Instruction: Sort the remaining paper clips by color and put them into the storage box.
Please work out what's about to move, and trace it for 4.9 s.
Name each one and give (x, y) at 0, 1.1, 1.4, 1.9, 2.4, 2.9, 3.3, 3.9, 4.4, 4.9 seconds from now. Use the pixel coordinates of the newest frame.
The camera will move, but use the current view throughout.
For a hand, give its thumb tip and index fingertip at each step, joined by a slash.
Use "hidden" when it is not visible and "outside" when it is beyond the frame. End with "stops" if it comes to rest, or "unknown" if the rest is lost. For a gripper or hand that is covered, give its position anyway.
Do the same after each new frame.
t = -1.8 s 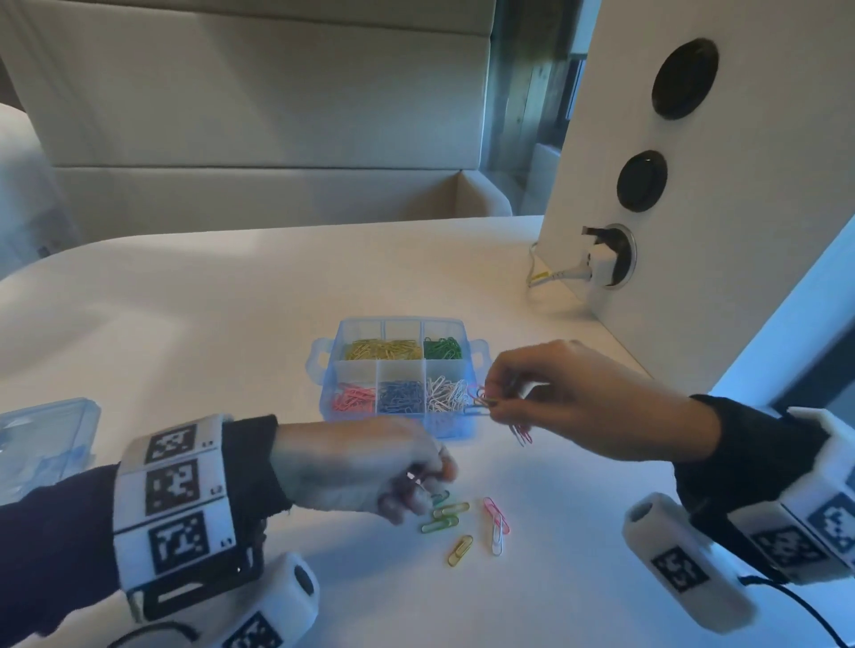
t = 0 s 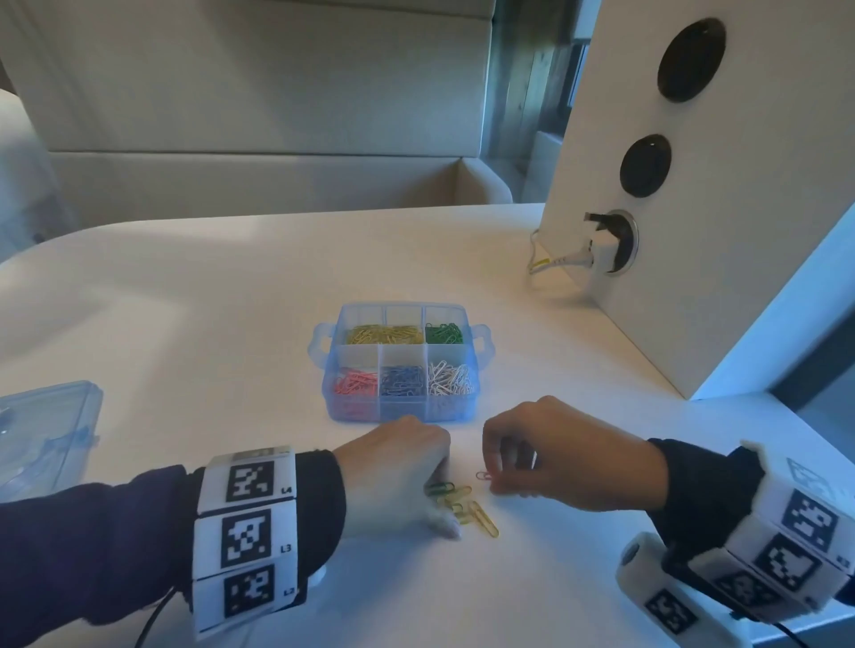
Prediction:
bunch of yellow and green paper clips: (460, 505) hidden hidden (360, 294) (385, 276) (378, 280) (375, 286) hidden hidden hidden
bunch of pink and white paper clips: (489, 476) (491, 460) (437, 296) (412, 284) (432, 297) (452, 309) (451, 303) (448, 294) (446, 290) (435, 284)
right hand: (486, 481)/(494, 475) (494, 457)/(510, 464) (443, 302)/(450, 302) (410, 292)/(416, 294) (392, 286)/(397, 288) (452, 318)/(464, 315) (456, 311)/(465, 308) (444, 298)/(457, 300) (443, 292)/(451, 295) (442, 281)/(437, 285)

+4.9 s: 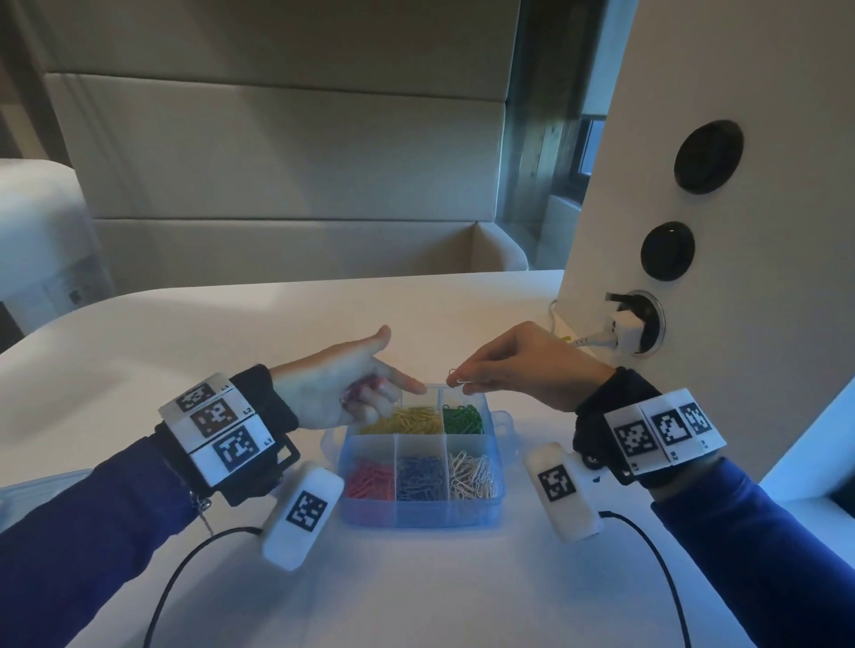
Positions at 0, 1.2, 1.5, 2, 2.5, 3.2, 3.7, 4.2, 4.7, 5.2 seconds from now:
bunch of mixed-color paper clips: (363, 394) (386, 427) (393, 437) (402, 409) (396, 393) (381, 385) (383, 383) (364, 370) (373, 370) (410, 400)
left hand: (392, 328)/(421, 392) (381, 382)/(372, 446) (390, 366)/(444, 421) (373, 350)/(450, 385) (385, 349)/(434, 372) (401, 357)/(418, 351) (397, 357)/(413, 351) (377, 336)/(395, 326) (368, 325)/(412, 342) (407, 355)/(449, 380)
right hand: (461, 371)/(455, 374) (466, 406)/(465, 421) (461, 368)/(454, 375) (400, 417)/(399, 395) (409, 392)/(407, 378) (411, 339)/(411, 344) (404, 353)/(413, 354) (407, 352)/(413, 354) (393, 360)/(413, 357) (463, 396)/(478, 411)

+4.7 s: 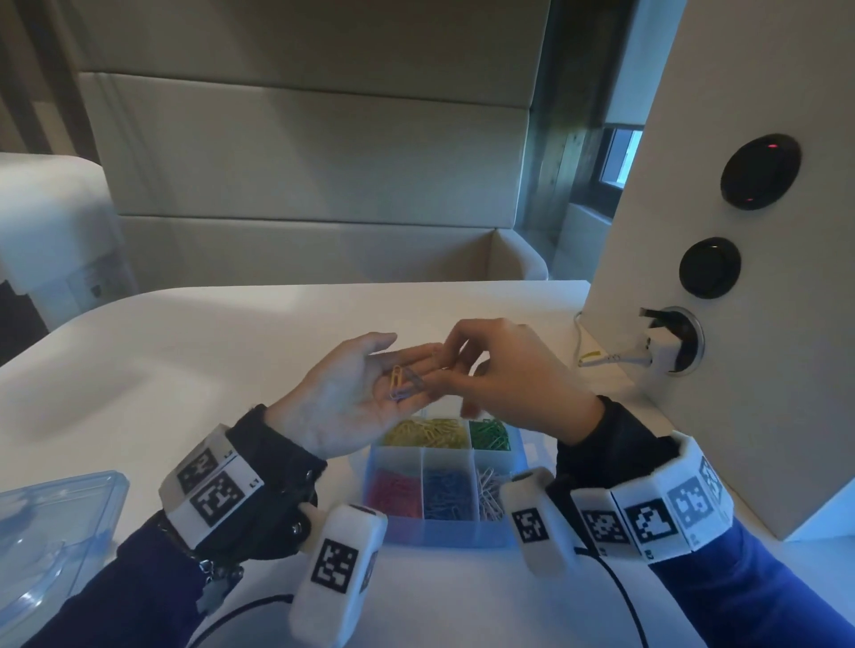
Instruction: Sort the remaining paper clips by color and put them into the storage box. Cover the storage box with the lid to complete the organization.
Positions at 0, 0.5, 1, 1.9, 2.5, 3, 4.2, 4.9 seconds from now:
bunch of mixed-color paper clips: (403, 382) (440, 415) (442, 414) hidden hidden (424, 400) hidden hidden
left hand: (400, 335)/(444, 354) (440, 368)/(480, 395) (449, 384)/(473, 390) (439, 392)/(465, 373) (451, 379)/(485, 387) (433, 395)/(474, 373) (373, 337)/(400, 339) (225, 465)/(197, 473)
right hand: (426, 373)/(446, 371) (497, 414)/(512, 429) (442, 419)/(453, 412) (457, 423)/(453, 426) (442, 399)/(452, 408) (433, 388)/(441, 394) (488, 434)/(485, 443) (451, 488)/(458, 491)

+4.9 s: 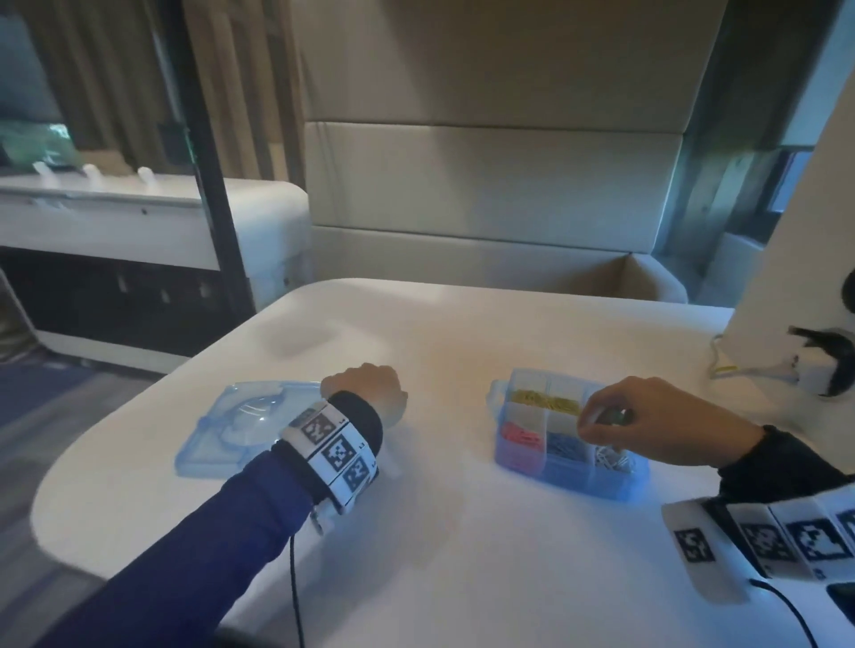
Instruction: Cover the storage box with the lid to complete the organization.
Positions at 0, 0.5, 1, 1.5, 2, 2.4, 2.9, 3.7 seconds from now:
clear blue plastic lid: (251, 425) (295, 424) (401, 380) (568, 343) (565, 403) (559, 418) stops
left hand: (403, 387)/(382, 391) (324, 471)/(328, 396) (396, 401)/(419, 365) (646, 390)/(648, 361) (529, 366)/(525, 353) (525, 370)/(525, 367) (530, 375)/(525, 377) (539, 392)/(519, 375)
right hand: (573, 430)/(578, 437) (584, 442)/(585, 447) (607, 418)/(607, 422) (628, 337)/(604, 348) (648, 381)/(635, 383) (625, 404)/(631, 383) (631, 412)/(623, 395) (642, 387)/(634, 417)

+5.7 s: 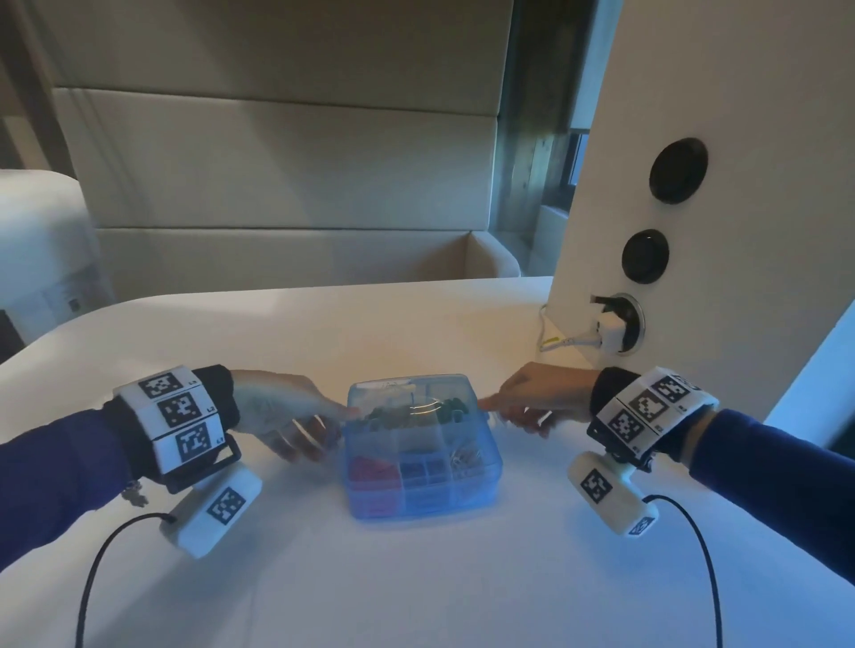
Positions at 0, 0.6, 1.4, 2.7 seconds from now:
clear blue plastic lid: (418, 425) (419, 425) (410, 444) (402, 442)
blue compartment storage box: (421, 457) (422, 455) (410, 464) (404, 466)
left hand: (366, 418)/(342, 448) (357, 435)/(336, 444) (465, 425)/(474, 399) (444, 391)/(442, 394)
right hand: (475, 401)/(508, 419) (479, 412)/(497, 420) (471, 418)/(514, 449) (465, 443)/(467, 426)

